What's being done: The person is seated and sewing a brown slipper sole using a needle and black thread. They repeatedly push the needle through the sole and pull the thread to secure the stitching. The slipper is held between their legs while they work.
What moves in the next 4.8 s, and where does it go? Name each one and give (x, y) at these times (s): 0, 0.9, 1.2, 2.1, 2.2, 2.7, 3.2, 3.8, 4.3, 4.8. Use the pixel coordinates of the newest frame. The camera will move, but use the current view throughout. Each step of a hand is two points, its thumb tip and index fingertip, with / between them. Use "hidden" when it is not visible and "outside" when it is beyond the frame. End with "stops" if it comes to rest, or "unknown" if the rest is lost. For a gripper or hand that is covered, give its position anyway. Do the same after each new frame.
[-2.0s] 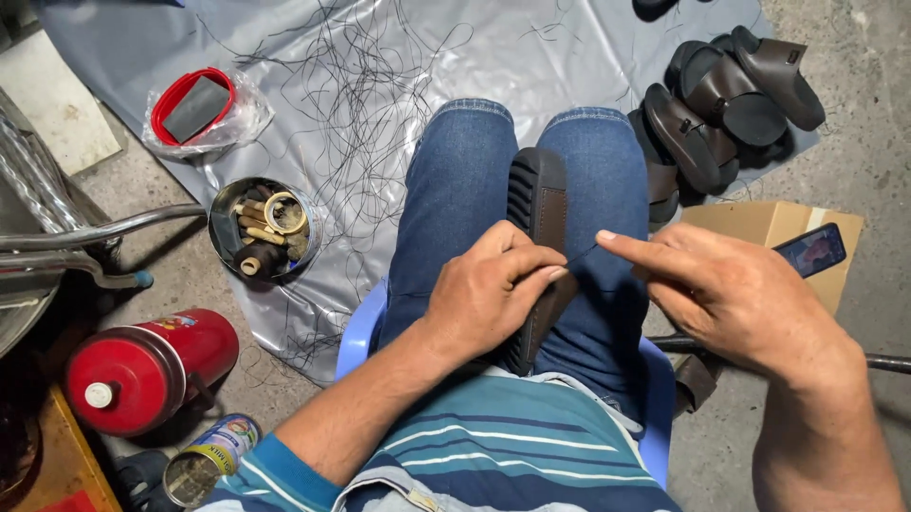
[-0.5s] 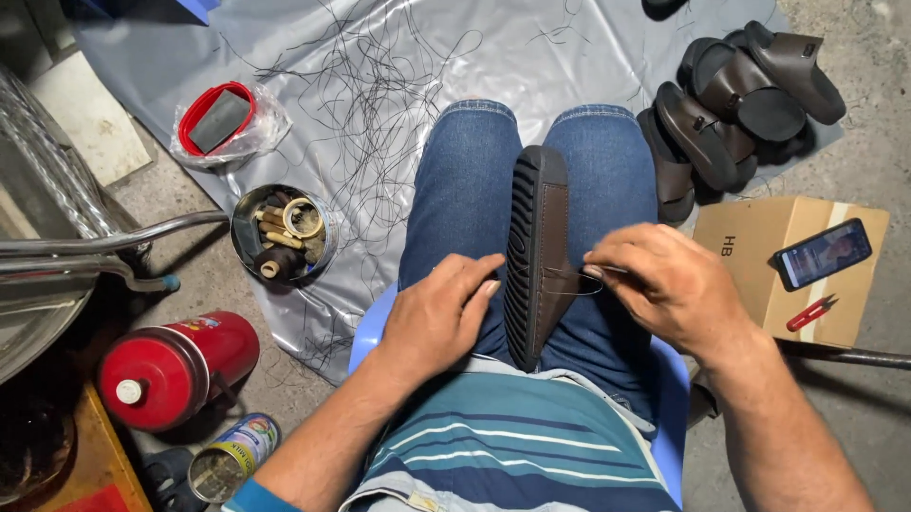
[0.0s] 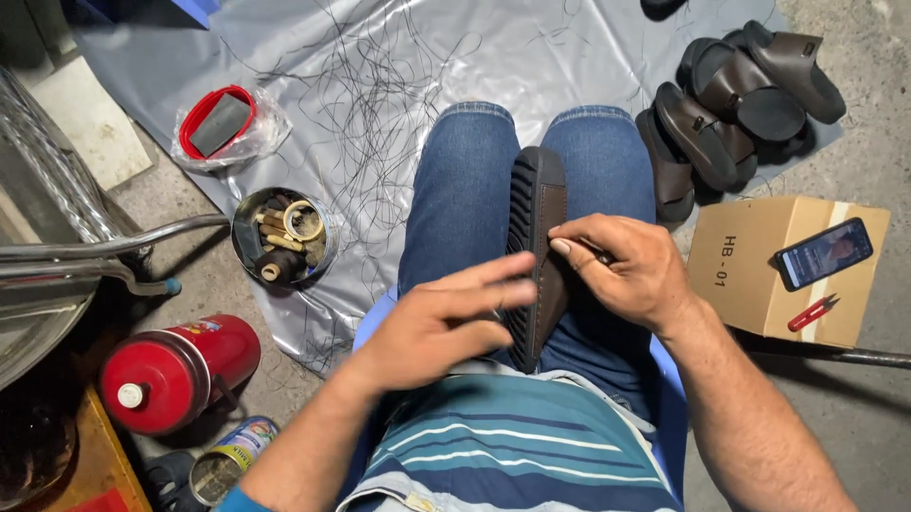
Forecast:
sewing needle (awl with handle): (595, 252) (553, 260) (550, 256) (542, 255) (539, 255) (545, 257) (550, 256) (543, 254) (544, 254) (556, 256)
black sewing thread: (549, 249) (488, 267) (417, 276) (432, 280) (430, 280) (507, 262) (509, 258) (512, 254) (513, 261) (551, 262)
left hand: (507, 347)/(517, 293) (455, 256)/(454, 228) (532, 294)/(524, 257) (528, 296)/(526, 264) (528, 297)/(527, 265) (349, 240)/(330, 220) (528, 303)/(528, 270) (525, 305)/(531, 273) (505, 289)/(520, 284) (496, 278)/(549, 238)
right hand: (558, 236)/(551, 232) (598, 286)/(553, 256) (598, 275)/(552, 251) (563, 262)/(545, 249) (555, 261)/(548, 249) (570, 275)/(548, 250) (591, 278)/(550, 250) (558, 267)/(548, 250) (572, 276)/(544, 247) (610, 290)/(566, 249)

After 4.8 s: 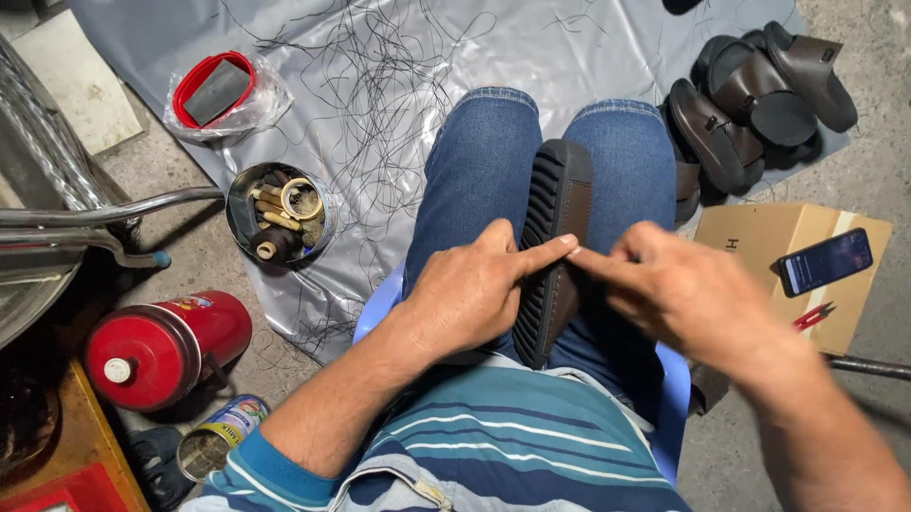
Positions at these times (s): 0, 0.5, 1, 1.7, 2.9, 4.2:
sewing needle (awl with handle): (572, 257) (648, 260) (590, 254) (629, 275) (611, 274) (576, 258)
black sewing thread: (573, 264) (607, 267) (578, 260) (571, 293) (593, 285) (527, 260)
left hand: (513, 277)/(570, 239) (583, 271)/(590, 257) (562, 293)/(570, 284) (555, 301)/(563, 292) (507, 293)/(519, 271) (447, 231)/(445, 201)
right hand: (626, 295)/(584, 251) (670, 297)/(645, 223) (602, 270)/(602, 262) (586, 288)/(587, 303) (602, 276)/(595, 260) (624, 286)/(583, 249)

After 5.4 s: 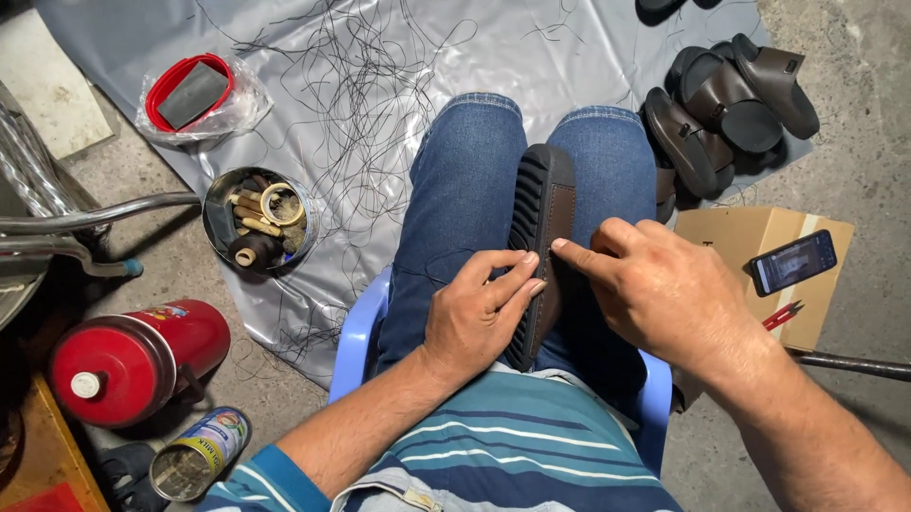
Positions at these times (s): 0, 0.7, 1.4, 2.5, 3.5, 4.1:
brown slipper with black sole: (539, 245) (538, 253) (539, 253) (550, 254) (546, 251) (551, 260)
sewing needle (awl with handle): (554, 252) (552, 247) (552, 248) (601, 244) (609, 278) (600, 243)
black sewing thread: (434, 265) (487, 260) hidden (573, 254) (558, 265) (566, 257)
left hand: (536, 285)/(537, 258) (434, 251)/(437, 243) (465, 296)/(470, 287) (544, 269)/(560, 220) (539, 294)/(547, 285) (509, 294)/(525, 288)
right hand: (596, 274)/(559, 243) (568, 261)/(557, 249) (576, 267)/(554, 242) (666, 282)/(619, 230) (580, 281)/(584, 288) (588, 234)/(582, 230)

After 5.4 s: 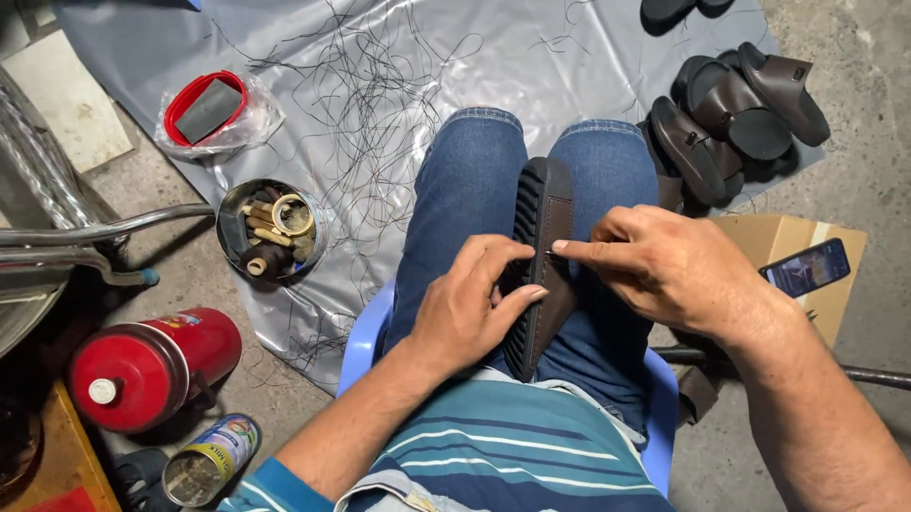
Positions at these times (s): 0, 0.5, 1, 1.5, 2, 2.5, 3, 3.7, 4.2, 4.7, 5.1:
sewing needle (awl with handle): (554, 253) (553, 253) (551, 253) (550, 246) (550, 248) (608, 243) (626, 252) (843, 188) (622, 261) (603, 250) (611, 263)
black sewing thread: hidden hidden hidden (514, 260) (524, 246) (583, 251) (567, 249) hidden hidden hidden (562, 253)
left hand: (537, 293)/(527, 250) (537, 290)/(529, 255) (538, 293)/(535, 261) (481, 282)/(484, 271) (511, 260)/(519, 233) (543, 269)/(560, 220) (552, 251)/(559, 241) (526, 286)/(541, 256) (502, 270)/(517, 260) (495, 328)/(518, 337) (537, 284)/(540, 235)
right hand: (604, 270)/(556, 244) (601, 269)/(555, 245) (586, 266)/(552, 245) (570, 266)/(554, 246) (574, 269)/(555, 246) (681, 278)/(621, 230) (583, 253)/(572, 251) (773, 182)/(782, 157) (594, 273)/(591, 247) (580, 248)/(581, 238) (586, 255)/(587, 251)

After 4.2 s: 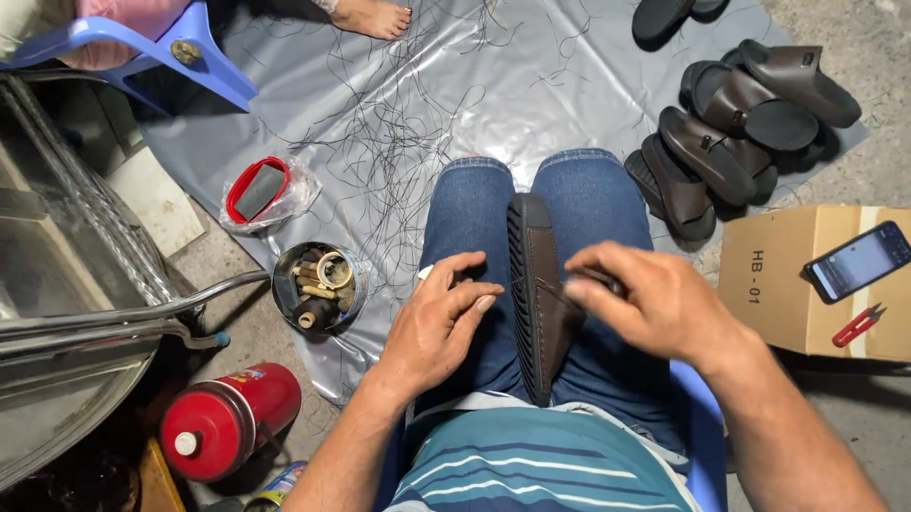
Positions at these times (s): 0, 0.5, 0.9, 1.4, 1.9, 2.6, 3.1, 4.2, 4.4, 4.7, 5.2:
sewing needle (awl with handle): (601, 280) (582, 272) (595, 283) (589, 289) (552, 268) (579, 299) (595, 295) (626, 256) (678, 310) (722, 335) (571, 304)
black sewing thread: hidden hidden (552, 280) hidden hidden (550, 288) (544, 295) (603, 236) stops
left hand: (488, 303)/(502, 292) (459, 354)/(484, 361) (527, 311)/(523, 266) (497, 305)/(516, 272) (459, 286)/(457, 256) (542, 322)/(517, 271) (539, 324)/(515, 273) (539, 326)/(516, 272) (539, 327)/(520, 267) (546, 290)/(527, 248) (523, 300)/(513, 254)
right hand: (576, 295)/(570, 271) (561, 273)/(560, 264) (571, 279)/(571, 275) (569, 288)/(570, 282) (597, 291)/(552, 262) (563, 313)/(561, 282) (574, 299)/(550, 294) (675, 229)/(675, 207) (705, 261)/(678, 255) (783, 281)/(695, 288) (588, 318)/(573, 294)

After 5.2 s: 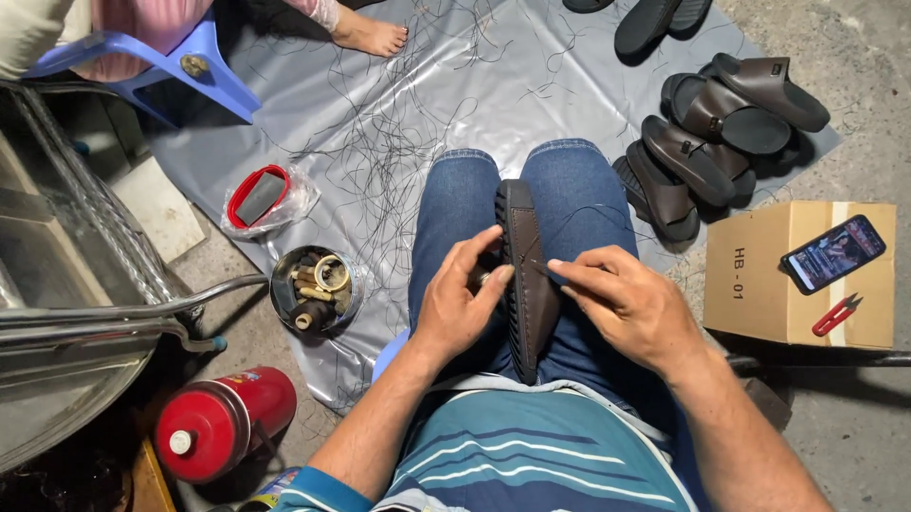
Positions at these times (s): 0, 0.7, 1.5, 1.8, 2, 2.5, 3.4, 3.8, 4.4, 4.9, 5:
sewing needle (awl with handle): (552, 273) (539, 266) (565, 271) (559, 265) (554, 262) (544, 254) (528, 254) stops
black sewing thread: (584, 212) (584, 212) (587, 268) (588, 289) (584, 278) hidden hidden hidden (516, 260) (510, 257) (509, 257)
left hand: (508, 271)/(499, 228) (510, 280)/(497, 235) (509, 283)/(498, 238) (485, 283)/(494, 270) (474, 307)/(482, 310) (518, 296)/(502, 258) (515, 293)/(504, 261) (516, 294)/(509, 265) (504, 288)/(504, 265) (489, 263)/(495, 251) (490, 260)/(489, 238)
right hand: (568, 287)/(554, 263) (563, 282)/(546, 266) (581, 274)/(570, 256) outside/(910, 253) (679, 257)/(682, 219) (569, 281)/(545, 249) (564, 272)/(528, 246) (557, 270)/(524, 248) (546, 260)/(528, 246) (546, 267)/(526, 245) (543, 266)/(527, 245)

